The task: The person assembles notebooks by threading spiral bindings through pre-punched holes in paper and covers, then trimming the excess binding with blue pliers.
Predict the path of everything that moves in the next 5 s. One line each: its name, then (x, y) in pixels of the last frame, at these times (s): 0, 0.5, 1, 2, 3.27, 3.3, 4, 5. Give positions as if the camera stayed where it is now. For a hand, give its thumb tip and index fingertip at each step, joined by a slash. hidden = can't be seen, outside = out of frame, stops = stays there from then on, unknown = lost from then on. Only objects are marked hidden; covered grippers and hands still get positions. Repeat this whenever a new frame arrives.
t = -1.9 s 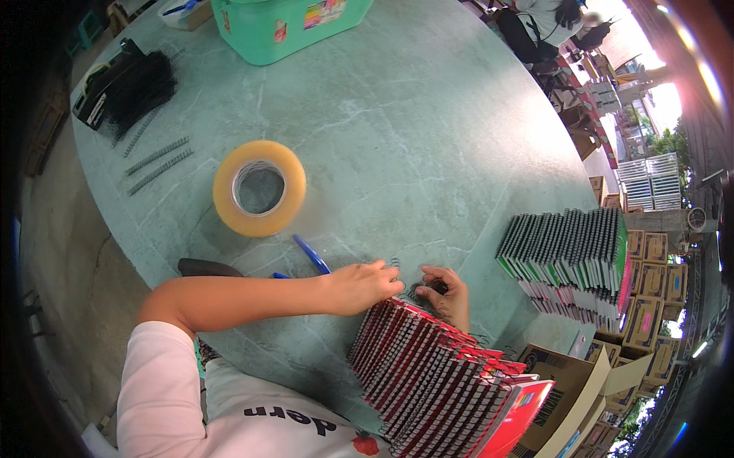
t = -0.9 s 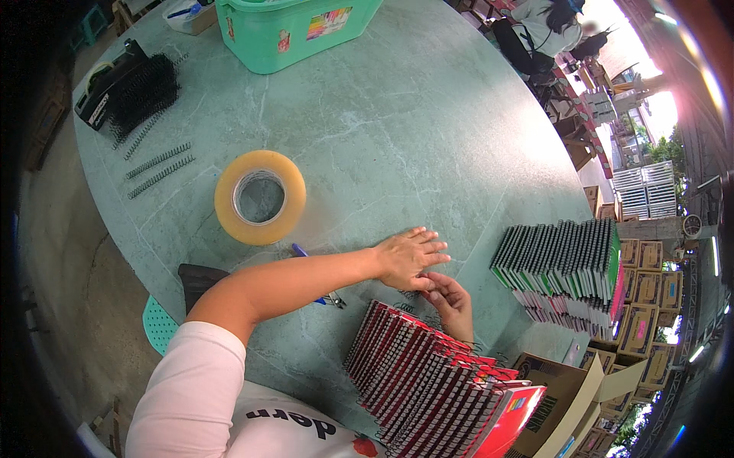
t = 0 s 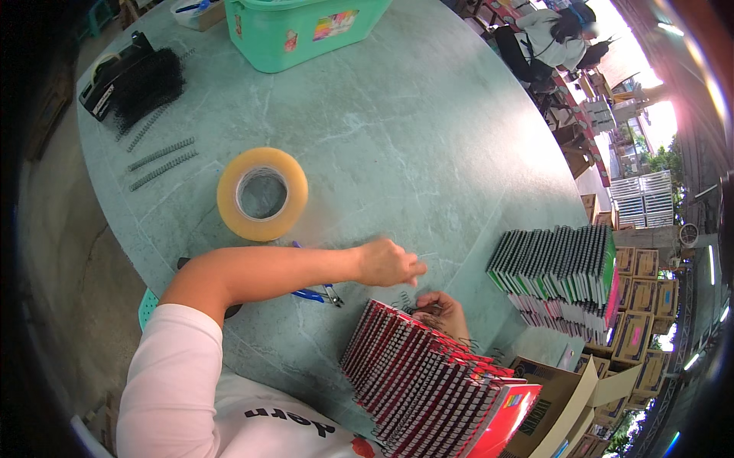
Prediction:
blue-handled pliers: (318, 291) (318, 291) (318, 291) (318, 291) (318, 291) (318, 291) (318, 291) (394, 305)
bunch of black spiral offcuts: (429, 308) (424, 312) (416, 280) (377, 151) hidden hidden hidden hidden
left hand: (407, 286)/(402, 271) (399, 288)/(400, 279) (404, 277)/(399, 273) (418, 100)/(405, 123) outside outside (423, 381)/(422, 355) (381, 302)/(393, 289)
right hand: (416, 315)/(418, 302) (419, 310)/(417, 300) (422, 301)/(404, 308) (452, 316)/(435, 314) (500, 339)/(472, 314) (505, 342)/(476, 316) (539, 390)/(512, 343) (446, 314)/(427, 313)

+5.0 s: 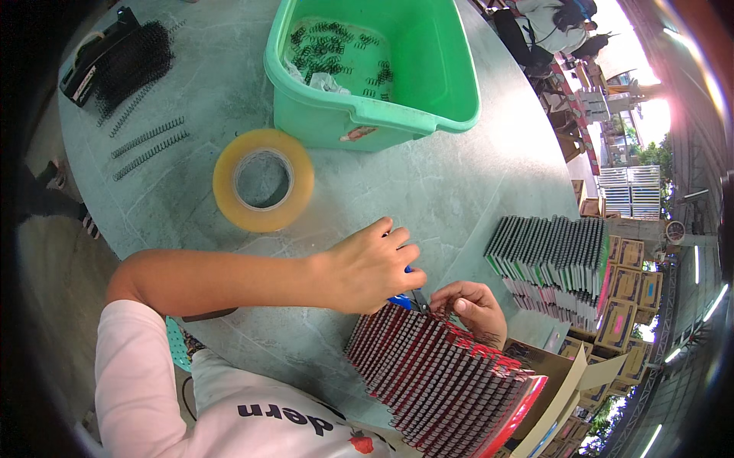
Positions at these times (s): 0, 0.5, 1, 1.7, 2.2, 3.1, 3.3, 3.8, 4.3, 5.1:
blue-handled pliers: (408, 297) (411, 305) (419, 298) (424, 303) (426, 305) (424, 314) (428, 319) (433, 313) (428, 316) (339, 258)
bunch of black spiral offcuts: hidden hidden (447, 308) (451, 312) (453, 313) (453, 315) (454, 315) (456, 314) (454, 310) (437, 295)
left hand: (390, 291)/(403, 279) (388, 290)/(396, 283) (392, 289)/(411, 277) (407, 285)/(405, 275) (404, 292)/(424, 279) (402, 302)/(424, 290) (400, 307)/(418, 296) (412, 303)/(427, 288) (400, 306)/(418, 290) (417, 219)/(418, 214)
right hand: (456, 304)/(436, 302) (448, 303)/(429, 306) (471, 278)/(426, 292) (458, 290)/(418, 310) (465, 284)/(416, 302) (464, 285)/(424, 294) (469, 288)/(427, 310) (463, 294)/(431, 309) (464, 286)/(428, 297) (432, 301)/(437, 300)

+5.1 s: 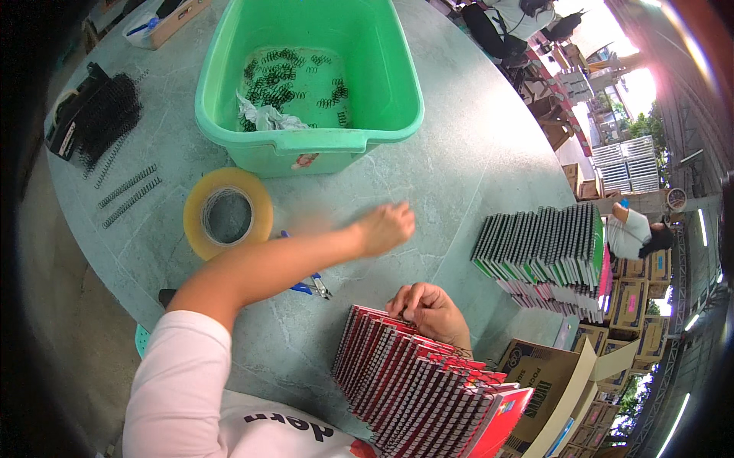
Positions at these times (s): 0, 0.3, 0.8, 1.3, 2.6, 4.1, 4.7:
blue-handled pliers: (310, 282) (310, 282) (310, 282) (325, 301) (384, 340) (407, 338) (408, 338)
bunch of black spiral offcuts: (413, 308) (404, 283) hidden hidden hidden hidden hidden
left hand: (395, 232)/(395, 227) (413, 263)/(413, 281) (432, 212)/(436, 207) (345, 272)/(367, 248) (368, 341)/(380, 322) (379, 327)/(389, 313) (383, 325)/(394, 311)
right hand: (409, 315)/(414, 314) (424, 284)/(429, 271) (461, 269)/(457, 259) (424, 324)/(415, 321) (451, 314)/(426, 327) (443, 310)/(404, 328) (442, 304)/(403, 326)

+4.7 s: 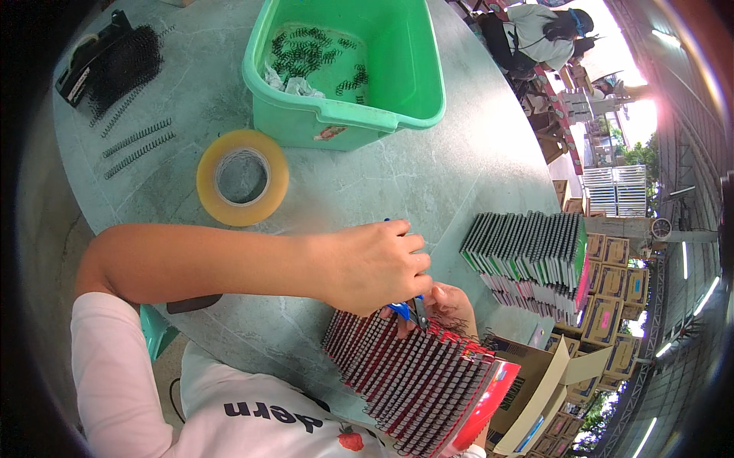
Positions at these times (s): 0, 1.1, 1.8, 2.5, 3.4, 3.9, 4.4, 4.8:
blue-handled pliers: (411, 309) (416, 319) (429, 315) (437, 315) (442, 324) (434, 332) (447, 325) (443, 332)
left hand: (385, 297)/(397, 284) (393, 306)/(403, 291) (401, 306)/(428, 288) (406, 301)/(432, 286) (420, 307)/(437, 292) (418, 311)/(437, 295) (422, 313)/(445, 297) (422, 312)/(429, 299)
right hand: (439, 284)/(399, 302) (448, 288)/(408, 303) (459, 287)/(410, 309) (464, 298)/(415, 310) (465, 300)/(419, 312) (468, 292)/(420, 308) (462, 303)/(424, 314) (461, 296)/(426, 299)

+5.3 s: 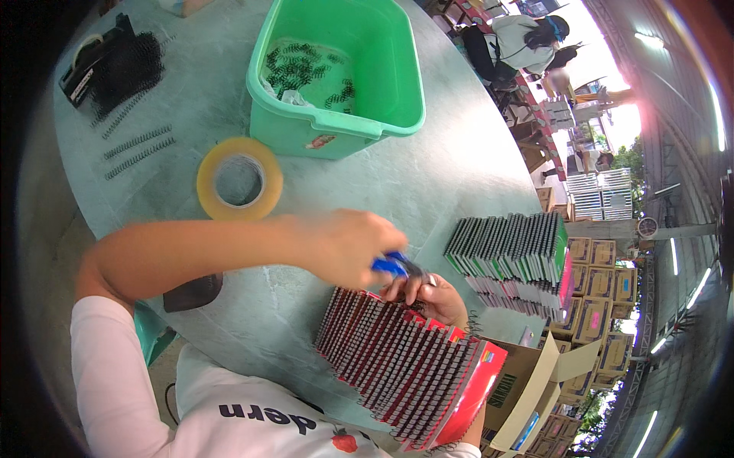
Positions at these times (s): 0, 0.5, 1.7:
blue-handled pliers: (396, 266) (323, 256) (321, 256)
bunch of black spiral offcuts: (417, 302) (409, 287) hidden
left hand: (374, 281)/(380, 259) (323, 274)/(330, 238) (425, 220)/(419, 217)
right hand: (428, 286)/(411, 300) (407, 268)/(401, 281) (432, 264)/(425, 260)

